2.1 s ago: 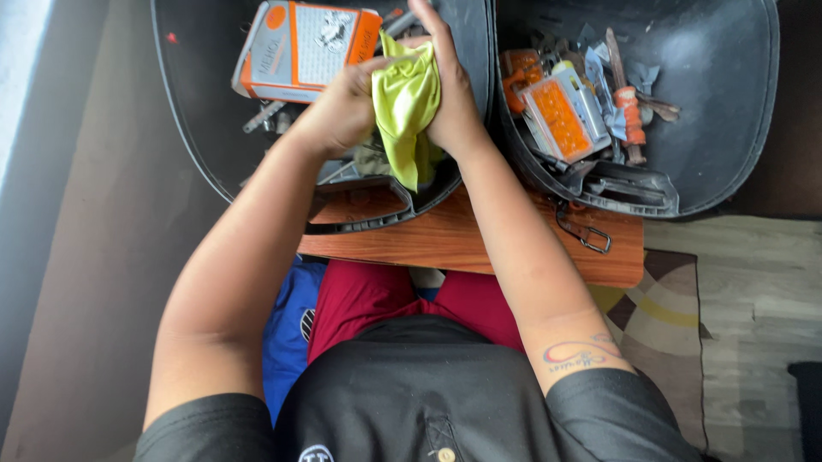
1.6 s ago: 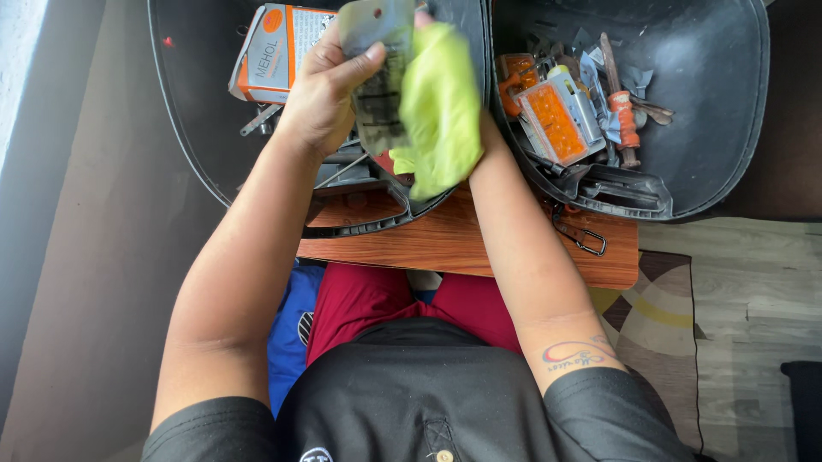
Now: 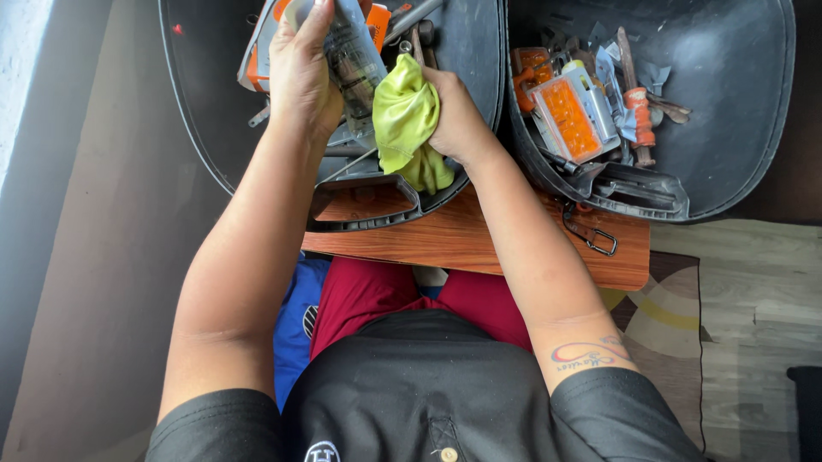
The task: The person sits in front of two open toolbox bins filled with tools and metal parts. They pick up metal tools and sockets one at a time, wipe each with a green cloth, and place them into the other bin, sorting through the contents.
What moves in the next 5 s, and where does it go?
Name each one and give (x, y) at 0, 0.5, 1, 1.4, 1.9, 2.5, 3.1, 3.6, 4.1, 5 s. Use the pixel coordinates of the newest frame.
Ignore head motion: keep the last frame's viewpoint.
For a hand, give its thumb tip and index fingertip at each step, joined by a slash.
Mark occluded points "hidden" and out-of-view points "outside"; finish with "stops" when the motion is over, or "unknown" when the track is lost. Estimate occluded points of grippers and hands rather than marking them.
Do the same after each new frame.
lime green cloth: (408, 122) (458, 63) (405, 101) (442, 84) (420, 100) (435, 99) (390, 117) (394, 123) (387, 123) (407, 128)
plastic packet of sockets: (349, 64) (371, 46) (352, 16) (376, 52) (379, 23) (370, 24) (361, 25) (354, 36) (348, 35) (364, 45)
left hand: outside (366, 15)/(377, 9) (371, 17)/(394, 22) (378, 31)/(401, 29) (392, 38)/(409, 38) (438, 120)/(440, 91) (345, 11)/(367, 11) outside outside outside/(356, 2)
right hand: (385, 115)/(386, 95) (442, 43)/(475, 12) (402, 79)/(408, 51) (443, 47)/(441, 14) (407, 74)/(412, 54) (437, 53)/(441, 38) (370, 100)/(371, 86) (375, 109)/(372, 90) (373, 119)/(382, 90) (384, 112)/(377, 107)

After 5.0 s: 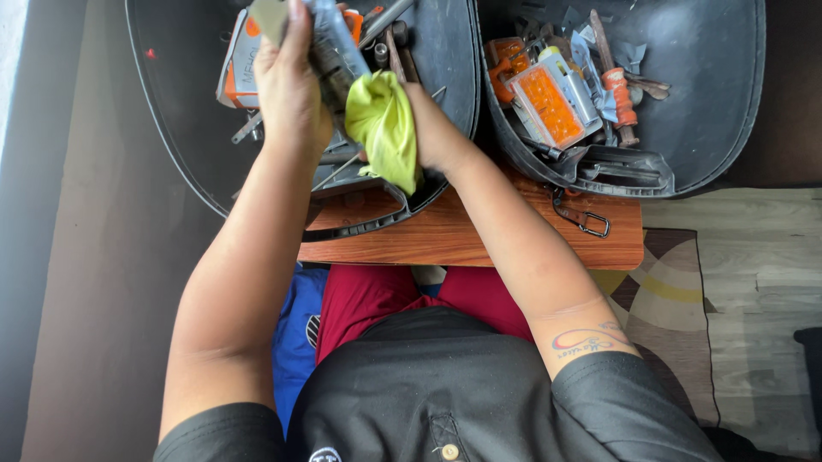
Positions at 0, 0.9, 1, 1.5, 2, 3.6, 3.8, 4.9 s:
lime green cloth: (384, 128) (357, 128) (379, 134) (386, 137) (386, 137) (364, 139) (375, 133) (375, 133)
plastic packet of sockets: (327, 51) (293, 48) (276, 46) (415, 61) hidden (544, 62) stops
orange and grey MEHOL box: (247, 62) (247, 62) (247, 62) (247, 62) (305, 70) (278, 48) (316, 47) (352, 17)
hacksaw with silver tube frame: (384, 22) (384, 22) (384, 22) hidden hidden hidden hidden (342, 60)
left hand: (297, 9)/(317, 10) (226, 3)/outside outside (328, 40)/(375, 16) (288, 18)/(302, 15) (257, 42)/(212, 51) (271, 21)/(252, 25) (333, 105)/(300, 72)
right hand: (360, 115)/(353, 110) (372, 126)/(336, 48) (400, 156)/(364, 67) (429, 87)/(421, 29) (476, 82)/(487, 21) (371, 159)/(364, 109) (355, 107)/(375, 6) outside

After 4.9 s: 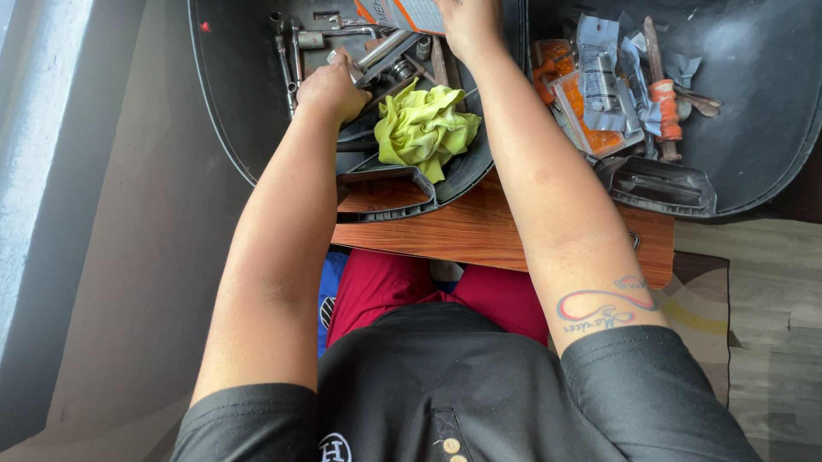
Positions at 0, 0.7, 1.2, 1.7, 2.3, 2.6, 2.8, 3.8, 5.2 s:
lime green cloth: (424, 127) (424, 127) (405, 140) (413, 140) (418, 141) (421, 137) (419, 142) (422, 135) (441, 57)
orange and grey MEHOL box: (401, 13) (362, 23) stops
chrome socket wrench: (297, 51) (297, 51) (297, 51) (297, 51) (297, 51) (297, 51) (297, 51) (286, 36) (397, 35)
hacksaw with silver tube frame: (385, 55) (394, 44) (392, 48) (391, 49) (391, 49) (401, 40) (403, 43) (380, 64) hidden
left hand: (368, 98)/(339, 62) (381, 104)/(356, 72) (380, 115)/(364, 80) (358, 104)/(337, 96) (332, 54)/(317, 49) (371, 74)/(368, 37) (379, 79)/(365, 52) (308, 75)/(282, 71) (408, 73)/(412, 52)
right hand: outside (420, 29)/(430, 8) (421, 143)/(403, 117) (410, 122)/(425, 115) (408, 127)/(427, 117) (410, 128)/(427, 117) (409, 131)/(427, 119) (426, 110)/(438, 89) outside

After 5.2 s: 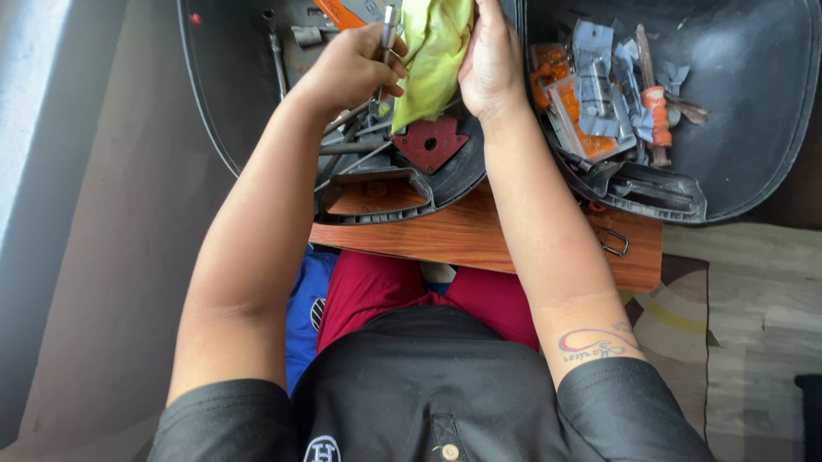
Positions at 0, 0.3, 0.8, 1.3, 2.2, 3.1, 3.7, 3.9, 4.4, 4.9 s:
lime green cloth: (432, 54) (412, 60) (431, 65) (412, 101) (414, 92) (426, 89) (418, 101) (422, 101) (420, 96) (414, 101)
chrome socket wrench: (389, 32) (391, 35) (395, 41) (379, 60) hidden (395, 28) (392, 33) hidden hidden hidden
left hand: (399, 72)/(402, 52) (412, 82)/(406, 71) (398, 59)/(394, 58) (373, 68)/(377, 64) (398, 77)/(405, 50) (403, 41)/(399, 55) (399, 52)/(392, 61) (404, 51)/(400, 60) (401, 46)/(397, 56) (397, 41)/(393, 58)
right hand: outside (406, 42)/(408, 10) (461, 15)/(452, 5) (403, 63)/(396, 56) (409, 52)/(408, 29) (433, 38)/(425, 24) (408, 58)/(407, 57) (422, 40)/(413, 47) (423, 38)/(414, 32) (410, 57)/(406, 36)

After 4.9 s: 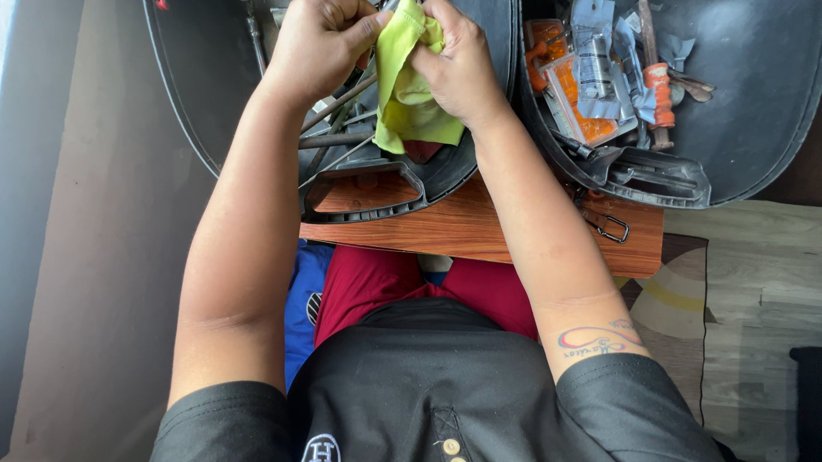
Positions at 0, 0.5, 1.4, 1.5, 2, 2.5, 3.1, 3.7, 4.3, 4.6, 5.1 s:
lime green cloth: (408, 83) (437, 61) (416, 80) (416, 80) (419, 84) (420, 83) (430, 76) (430, 75) (441, 72) (436, 70) (439, 81)
chrome socket wrench: hidden (395, 3) hidden hidden hidden hidden (413, 53) (424, 42) (431, 49) (423, 35) (436, 60)
left hand: (389, 17)/(385, 35) (390, 1)/(388, 16) (405, 29)/(403, 28) (405, 31)/(401, 30) (408, 37)/(401, 32) (409, 49)/(400, 43) (425, 60)/(412, 51) (432, 55)/(422, 57) (442, 60)/(428, 51) (437, 42)/(429, 41) (444, 69)/(439, 63)
right hand: (403, 35)/(399, 11) outside (433, 9)/outside (437, 7)/outside (436, 7)/outside (431, 17)/(423, 8) (448, 11)/(437, 4) (456, 11)/(447, 3) (465, 16)/(453, 12) (472, 11)/(454, 1) (479, 10)/outside

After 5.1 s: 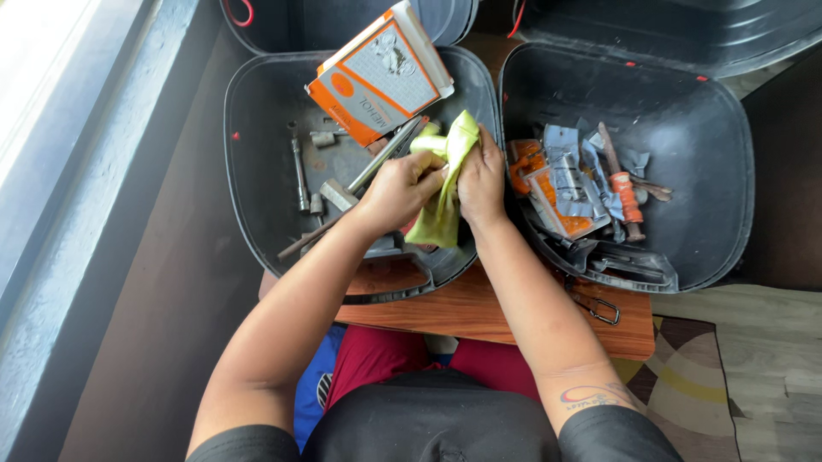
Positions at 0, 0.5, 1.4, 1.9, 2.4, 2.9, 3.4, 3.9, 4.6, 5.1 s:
lime green cloth: (443, 180) (417, 180) (416, 157) (410, 204) (415, 204) (405, 216) (415, 203) (438, 139) (405, 203) (405, 193)
chrome socket wrench: (441, 167) (418, 108) (402, 109) (401, 113) (395, 115) (390, 112) (395, 110) (394, 109) (393, 107) (386, 112)
left hand: (446, 172)/(443, 168) (415, 120)/(421, 120) (392, 113)/(408, 117) (406, 122)/(417, 119) (400, 122)/(413, 123) (392, 120)/(406, 115) (406, 124)/(416, 116) (413, 137)/(417, 118) (402, 116)/(417, 95) (400, 111)/(407, 111)
right hand: (470, 132)/(456, 126) (416, 155)/(408, 141) (408, 171)/(402, 155) (411, 166)/(409, 163) (411, 164)/(404, 165) (414, 176)/(399, 166) (421, 158)/(419, 153) (438, 130)/(441, 112) (408, 141)/(395, 122) (403, 144)/(397, 131)

